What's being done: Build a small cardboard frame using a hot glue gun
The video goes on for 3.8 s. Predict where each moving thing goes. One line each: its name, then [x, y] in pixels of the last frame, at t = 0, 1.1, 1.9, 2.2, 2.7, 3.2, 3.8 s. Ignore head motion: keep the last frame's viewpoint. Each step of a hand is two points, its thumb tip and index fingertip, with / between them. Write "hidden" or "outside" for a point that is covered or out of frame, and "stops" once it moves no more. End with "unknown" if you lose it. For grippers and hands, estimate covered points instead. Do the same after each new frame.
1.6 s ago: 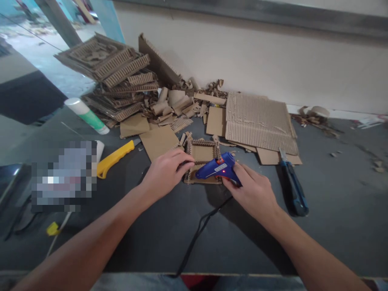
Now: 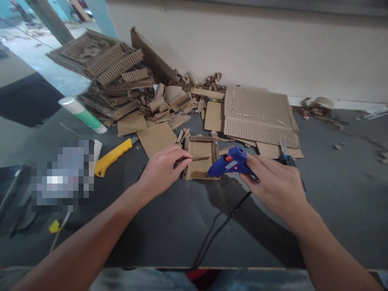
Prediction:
blue hot glue gun: [232, 162] [242, 163] [243, 150] [243, 151] [237, 154] stops
thin corrugated cardboard strip: [198, 158] [199, 158] [203, 174] stops
left hand: [189, 159]/[191, 160] [190, 160]/[193, 160] [193, 174]/[195, 176] [194, 174]/[194, 177] [195, 175]/[192, 179] [193, 175]/[191, 178] [192, 166]/[189, 169]
right hand: [246, 167]/[242, 158] [252, 168]/[250, 160] [238, 159]/[245, 155] [237, 160]/[244, 156] [232, 162]/[240, 160] [229, 164]/[237, 160] [229, 164]/[238, 162]

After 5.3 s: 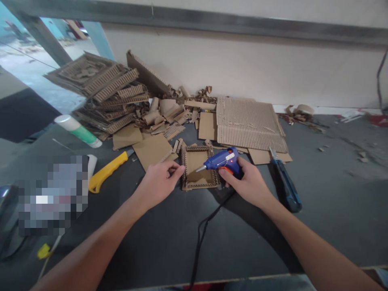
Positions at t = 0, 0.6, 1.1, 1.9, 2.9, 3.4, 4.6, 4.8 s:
blue hot glue gun: [224, 161] [229, 158] [232, 160] [224, 165] [222, 166] [223, 164] [226, 163] [229, 163]
small square cardboard frame: [199, 167] [198, 163] [201, 161] [207, 159] [206, 155] [203, 153] [195, 150] [195, 149]
left hand: [187, 167]/[181, 174] [192, 174]/[186, 170] [195, 181]/[188, 170] [193, 177]/[187, 168] [192, 173]/[186, 167] [190, 170]/[184, 163] [185, 167]/[179, 159] [184, 165]/[178, 158]
right hand: [221, 170]/[226, 169] [222, 169]/[226, 166] [224, 171]/[230, 165] [226, 172]/[234, 172] [230, 174]/[228, 169] [233, 174]/[229, 166] [236, 172]/[233, 164] [238, 172]/[234, 162]

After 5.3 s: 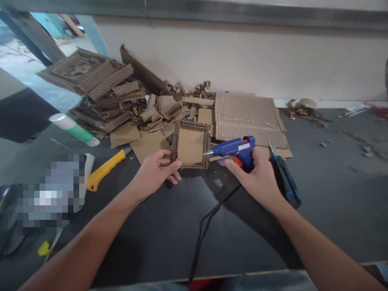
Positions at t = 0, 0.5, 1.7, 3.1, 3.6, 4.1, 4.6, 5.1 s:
blue hot glue gun: [236, 150] [249, 140] [257, 139] [232, 153] [232, 153] [230, 153] [228, 154] [224, 156]
small square cardboard frame: [191, 145] [185, 150] [193, 168] stops
thin corrugated cardboard strip: [217, 158] [217, 158] [222, 156] [190, 180] [192, 182] [195, 185] stops
left hand: [184, 162]/[177, 157] [179, 160]/[173, 162] [217, 156]/[213, 160] [185, 178]/[189, 179] [188, 183]/[189, 185] [191, 185]/[192, 186] stops
right hand: [227, 161]/[234, 156] [236, 152]/[243, 154] [242, 151]/[247, 152] [224, 163]/[230, 162] [224, 164]/[229, 160] [223, 164]/[229, 161] [221, 166]/[226, 163] [218, 167]/[223, 166]

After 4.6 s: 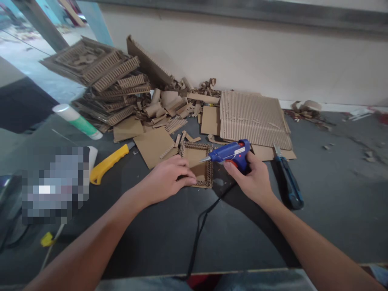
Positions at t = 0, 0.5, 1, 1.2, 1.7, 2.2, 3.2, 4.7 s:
blue hot glue gun: [233, 153] [229, 154] [221, 157] [224, 153] [227, 152] [228, 152] stops
small square cardboard frame: [196, 165] [196, 165] [198, 166] [199, 161] [204, 155] [208, 149] [208, 146] [204, 142]
left hand: [196, 180]/[195, 183] [197, 180]/[194, 183] [184, 162]/[179, 166] [188, 165]/[183, 158] [196, 170]/[191, 165] [200, 174]/[192, 159] [198, 171]/[190, 161] [193, 167]/[187, 157]
right hand: [226, 164]/[231, 161] [223, 165]/[228, 164] [213, 172]/[225, 174] [217, 169]/[226, 171] [219, 171]/[225, 169] [220, 169]/[230, 169] [225, 166]/[237, 163] [237, 164]/[236, 163]

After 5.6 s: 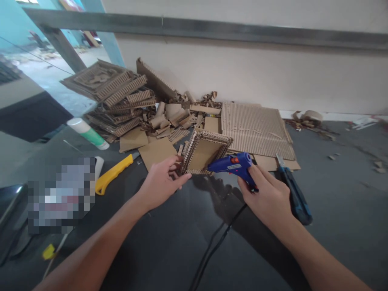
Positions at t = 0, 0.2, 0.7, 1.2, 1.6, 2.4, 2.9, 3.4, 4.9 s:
blue hot glue gun: [235, 164] [234, 163] [234, 165] [234, 164] [234, 163] [237, 162] [229, 168] [228, 169] [249, 160]
small square cardboard frame: [205, 151] [203, 150] [204, 150] [204, 149] [205, 150] [202, 151] [212, 157] [213, 158] [192, 147]
left hand: [191, 174]/[186, 166] [191, 172]/[185, 164] [191, 173]/[186, 166] [192, 173]/[185, 165] [192, 174]/[186, 165] [194, 173]/[186, 165] [200, 180]/[192, 171] [201, 181]/[193, 172] [191, 164]/[183, 162]
right hand: [244, 175]/[241, 166] [244, 175]/[242, 163] [246, 175]/[242, 161] [244, 175]/[242, 163] [242, 174]/[243, 165] [245, 174]/[244, 168] [231, 177]/[237, 172] [235, 178]/[234, 171] [247, 169]/[256, 165]

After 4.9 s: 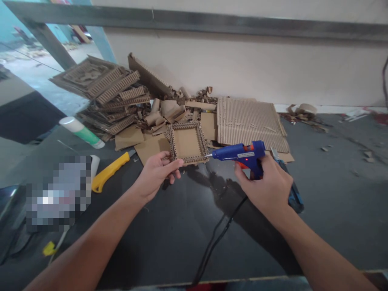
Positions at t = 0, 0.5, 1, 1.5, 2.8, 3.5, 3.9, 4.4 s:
blue hot glue gun: [242, 154] [240, 155] [237, 158] [235, 160] [227, 166] [241, 158] [237, 159] [236, 161]
left hand: [187, 160]/[178, 159] [184, 158]/[179, 163] [184, 159]/[179, 166] [184, 159]/[181, 165] stops
right hand: [241, 163]/[249, 159] [240, 164]/[248, 160] [243, 165]/[244, 158] [242, 167]/[241, 162] [237, 173]/[233, 167] [240, 165]/[244, 160] [239, 166]/[241, 162] [242, 168]/[240, 162]

